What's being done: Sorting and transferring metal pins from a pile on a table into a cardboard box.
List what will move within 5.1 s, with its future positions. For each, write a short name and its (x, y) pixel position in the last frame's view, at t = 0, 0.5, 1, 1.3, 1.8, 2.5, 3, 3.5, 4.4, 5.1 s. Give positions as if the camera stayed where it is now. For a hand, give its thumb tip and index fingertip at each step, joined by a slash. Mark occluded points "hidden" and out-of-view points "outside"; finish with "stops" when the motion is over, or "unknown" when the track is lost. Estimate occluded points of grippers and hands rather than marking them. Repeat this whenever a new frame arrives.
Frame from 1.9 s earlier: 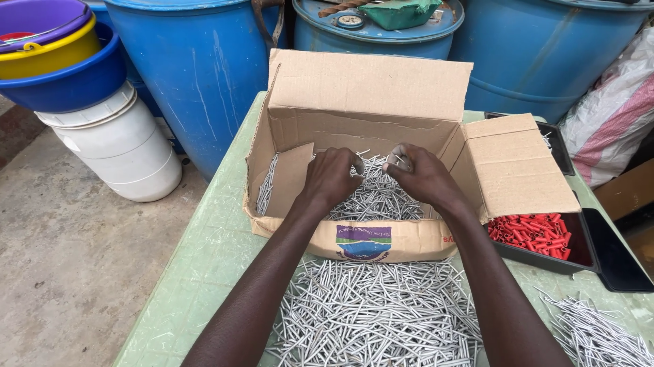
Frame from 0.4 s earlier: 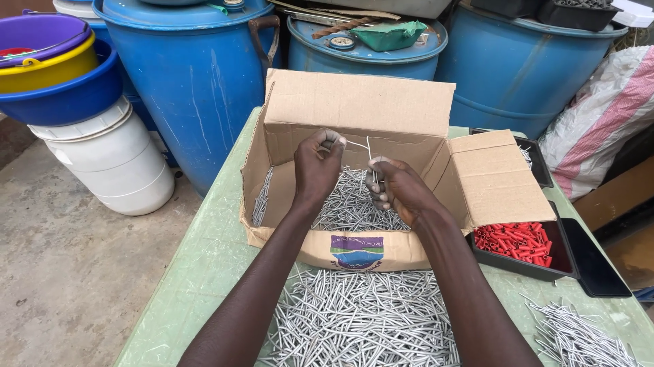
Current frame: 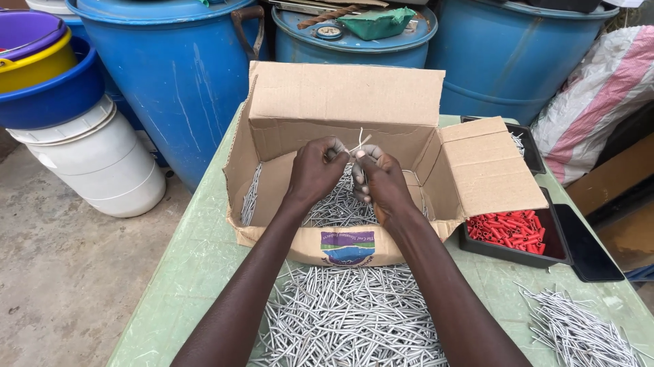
bunch of metal pins: (361, 158) (367, 155) (416, 155) (410, 160) (383, 173) (399, 158) (403, 164) (381, 160) (467, 199) hidden
left hand: (346, 156)/(348, 162) (356, 166)/(364, 170) (366, 183)/(370, 176) (368, 197)/(369, 192) (357, 158)/(364, 152) (364, 196)/(368, 191) (359, 182)/(361, 181) (351, 165)/(352, 161) (349, 200)/(353, 195) (345, 197)/(349, 208)
right hand: (357, 154)/(350, 154) (372, 148)/(362, 157) (413, 134)/(405, 145) (404, 134)/(398, 147) (378, 160)/(368, 165) (396, 145)/(383, 145) (396, 142)/(389, 154) (378, 157)/(371, 171) (465, 166)/(441, 195) (616, 318)/(582, 296)

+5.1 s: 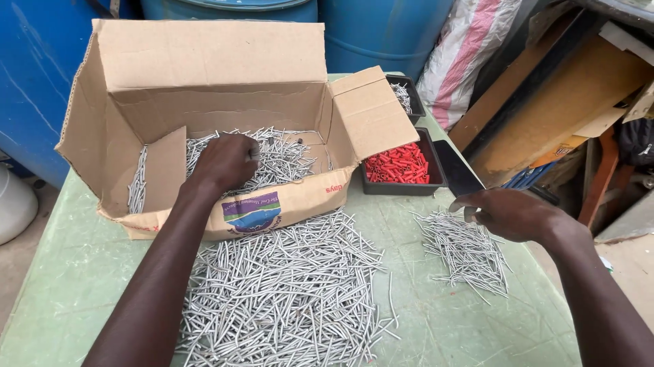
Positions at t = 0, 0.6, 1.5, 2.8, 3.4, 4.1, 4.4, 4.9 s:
bunch of metal pins: hidden (248, 124) (273, 124) (279, 120) (275, 120) (298, 119) (296, 121) (278, 125)
left hand: (242, 162)/(249, 172) (242, 119)/(245, 117) (231, 159)/(240, 158) (240, 162)/(245, 157) (257, 132)/(248, 115) (271, 177)/(271, 167) (271, 171)/(271, 168) (249, 135)/(252, 123)
right hand: (474, 218)/(453, 208) (246, 139)/(240, 135) (267, 113)/(260, 121) (262, 124)/(266, 129) (257, 117)/(261, 131) (297, 96)/(290, 105) (295, 99)/(287, 107) (262, 123)/(261, 132)

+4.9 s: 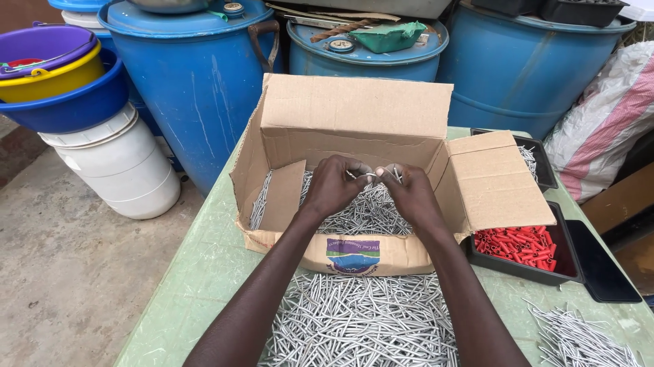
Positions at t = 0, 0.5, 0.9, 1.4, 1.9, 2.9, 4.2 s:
bunch of metal pins: (394, 175) (387, 173) (388, 167) (405, 185) (407, 185) (413, 169) (402, 184)
left hand: (366, 181)/(371, 170) (365, 167)/(367, 163) (356, 160)/(357, 155) (324, 189)/(328, 186) (359, 182)/(365, 173) (330, 182)/(329, 173) (341, 174)/(344, 162)
right hand: (381, 172)/(377, 179) (372, 174)/(366, 182) (389, 164)/(383, 169) (402, 156)/(398, 175) (396, 166)/(384, 165) (426, 149)/(402, 145) (403, 166)/(388, 163)

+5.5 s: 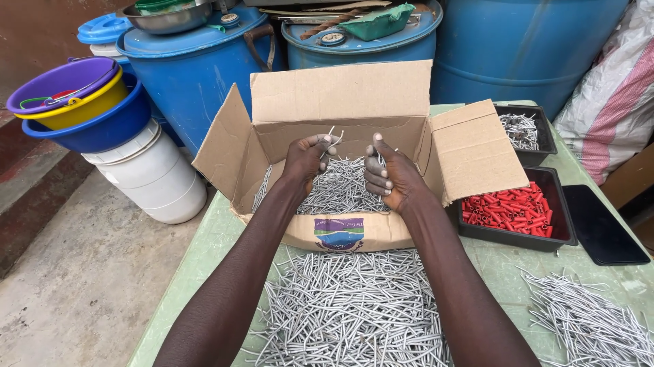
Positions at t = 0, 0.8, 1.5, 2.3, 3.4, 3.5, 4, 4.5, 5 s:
bunch of metal pins: (381, 160) (377, 166) (378, 154) (395, 160) (379, 152) (388, 151) (384, 164) (397, 160) (399, 160)
few metal pins: (331, 142) (350, 151) (356, 155) hidden hidden hidden hidden hidden hidden
left hand: (330, 141)/(338, 140) (347, 143)/(355, 137) (359, 158)/(366, 160) (316, 164)/(322, 159) (355, 155)/(361, 152) (361, 158)/(366, 153) (384, 135)/(385, 129) (359, 144)/(364, 136) (345, 169)/(346, 158)
right hand: (376, 132)/(364, 151) (374, 148)/(366, 153) (366, 143)/(358, 153) (397, 138)/(389, 145) (365, 142)/(361, 147) (378, 138)/(371, 144) (384, 145)/(376, 148) (406, 141)/(393, 149) (405, 140)/(392, 149)

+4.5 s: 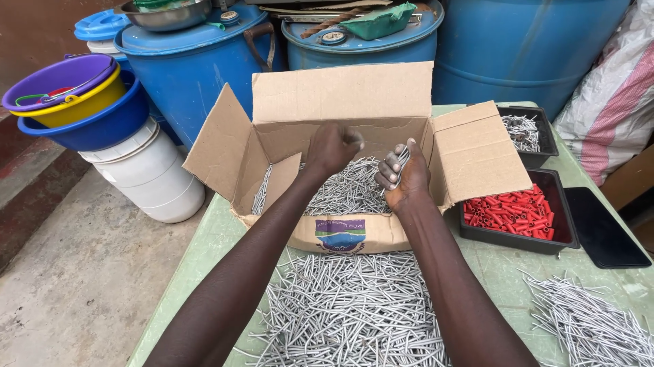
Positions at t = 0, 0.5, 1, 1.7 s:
bunch of metal pins: (400, 162) (401, 162) (401, 159) (378, 163)
few metal pins: hidden hidden (351, 149) (363, 142)
left hand: (362, 146)/(366, 138) (347, 171)/(347, 159) (348, 151)/(353, 146) (366, 143)/(370, 145)
right hand: (408, 143)/(396, 151) (408, 142)/(395, 151) (408, 142)/(395, 152) (375, 138)/(363, 147)

